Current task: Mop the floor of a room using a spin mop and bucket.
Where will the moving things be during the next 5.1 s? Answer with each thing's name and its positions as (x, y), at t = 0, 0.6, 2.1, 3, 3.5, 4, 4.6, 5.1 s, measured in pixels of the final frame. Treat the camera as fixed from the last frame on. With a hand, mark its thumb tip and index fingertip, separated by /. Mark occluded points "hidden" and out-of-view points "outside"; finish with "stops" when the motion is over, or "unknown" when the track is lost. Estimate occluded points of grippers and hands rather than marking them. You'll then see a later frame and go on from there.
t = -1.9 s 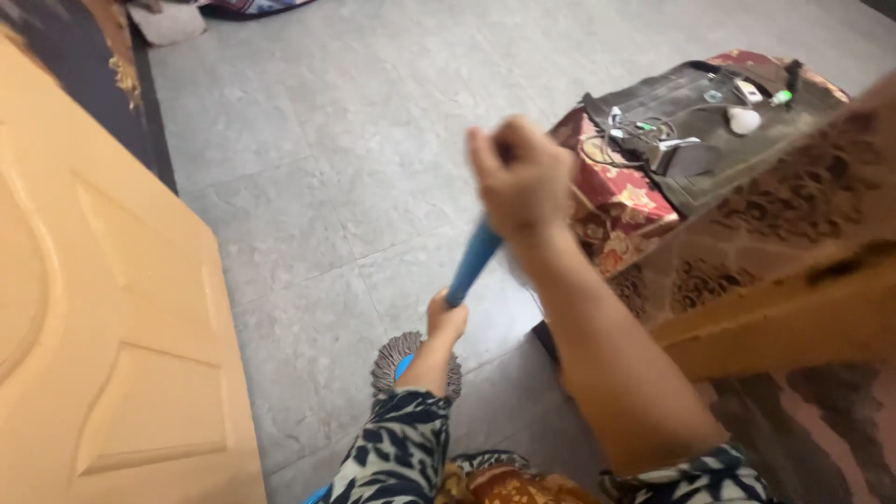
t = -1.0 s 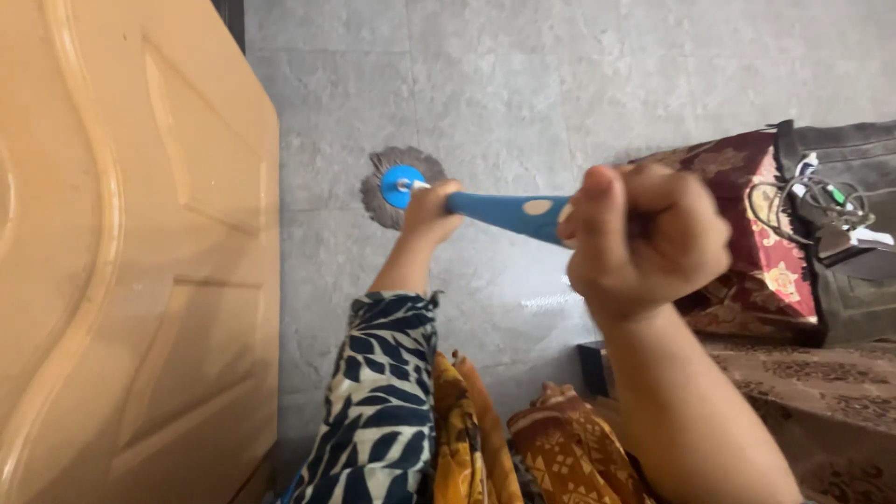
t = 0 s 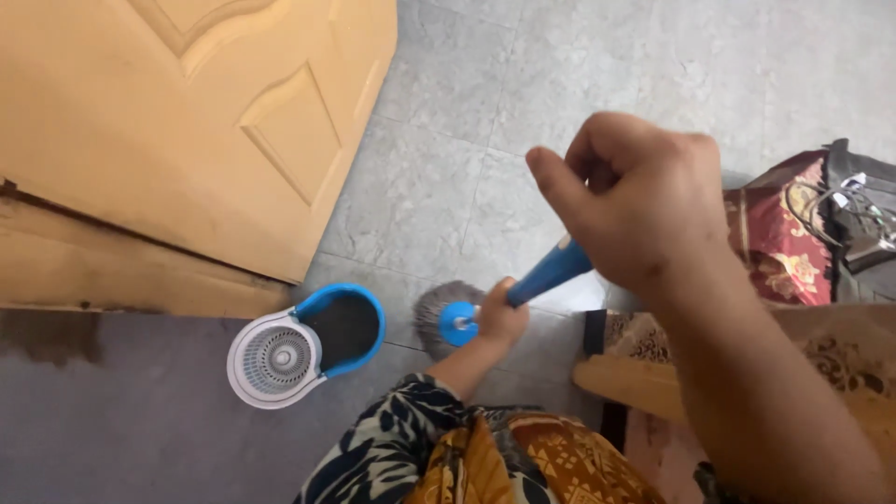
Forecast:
spin mop with blue handle: (518, 293) (492, 263) (653, 421) (549, 489) outside outside outside outside
left hand: (518, 295)/(517, 294) (491, 253)/(496, 247) (628, 390)/(635, 380) (510, 424)/(518, 414) outside (573, 468)/(581, 470) (525, 458)/(526, 461) outside
right hand: (547, 161)/(579, 188) (596, 219)/(611, 262) outside outside outside outside outside outside

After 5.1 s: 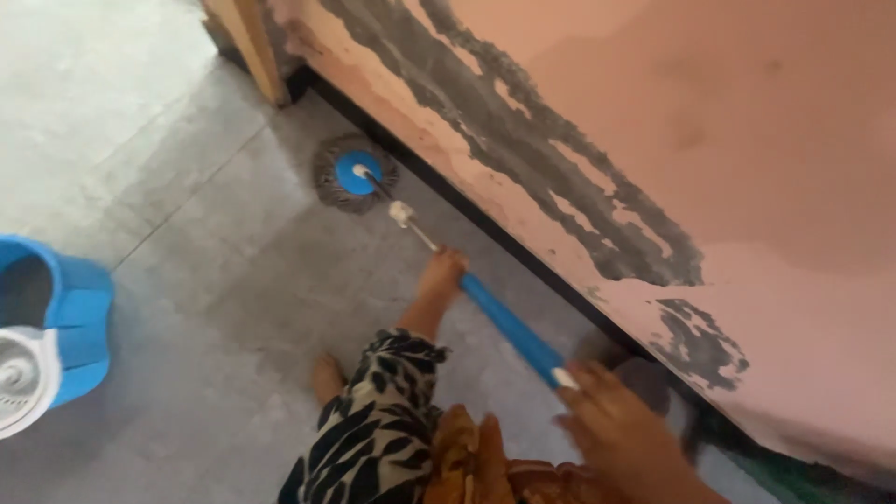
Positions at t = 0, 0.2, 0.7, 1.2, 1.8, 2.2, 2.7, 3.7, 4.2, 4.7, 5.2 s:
spin mop with blue handle: (469, 284) (426, 270) (448, 223) (389, 183) (414, 320) (340, 292) (293, 270) (398, 394) (347, 300) (361, 388) (230, 480)
left hand: (455, 270)/(461, 266) (420, 255)/(421, 254) (439, 222)/(446, 207) (393, 187)/(393, 173) (413, 303)/(408, 303) (337, 269)/(341, 261) (301, 261)/(301, 251) (396, 353)/(390, 352) (348, 268)/(354, 264) (369, 358)/(363, 352) (259, 427)/(249, 426)
right hand: (566, 418)/(565, 392) (489, 423)/(496, 403) (512, 302)/(526, 316) (366, 105)/(398, 115) (483, 268)/(505, 300) (397, 384)/(440, 404) (274, 270)/(312, 292) outside (320, 485)/(348, 491) (420, 460)/(460, 501) outside

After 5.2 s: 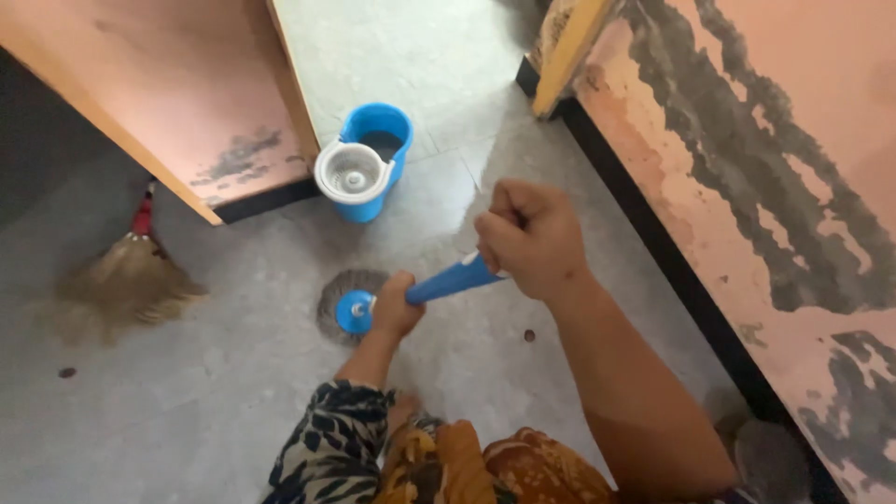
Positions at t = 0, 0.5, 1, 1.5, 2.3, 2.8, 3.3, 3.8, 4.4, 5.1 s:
spin mop with blue handle: (419, 294) (440, 319) (425, 233) (380, 230) (386, 120) (376, 68) (362, 72) (362, 72) (362, 72) outside
blue mop bucket with white spinner: (364, 161) (364, 161) (364, 161) (364, 161) (364, 161) (364, 161) (321, 200) (274, 196) (284, 205) (127, 113)
left hand: (419, 295)/(414, 290) (457, 294)/(452, 289) (444, 220)/(445, 211) (406, 230)/(405, 224) (404, 148)/(397, 141) (361, 171)/(348, 157) (309, 267)/(291, 275) (299, 272)/(289, 281) (320, 220)/(333, 234) (202, 147)/(119, 143)
right hand: (486, 219)/(514, 238) (669, 313)/(656, 367) (478, 355)/(522, 418) (433, 237)/(452, 267) outside outside (306, 155)/(295, 133) (276, 238)/(277, 226) (322, 220)/(327, 231) (161, 208)/(175, 210)

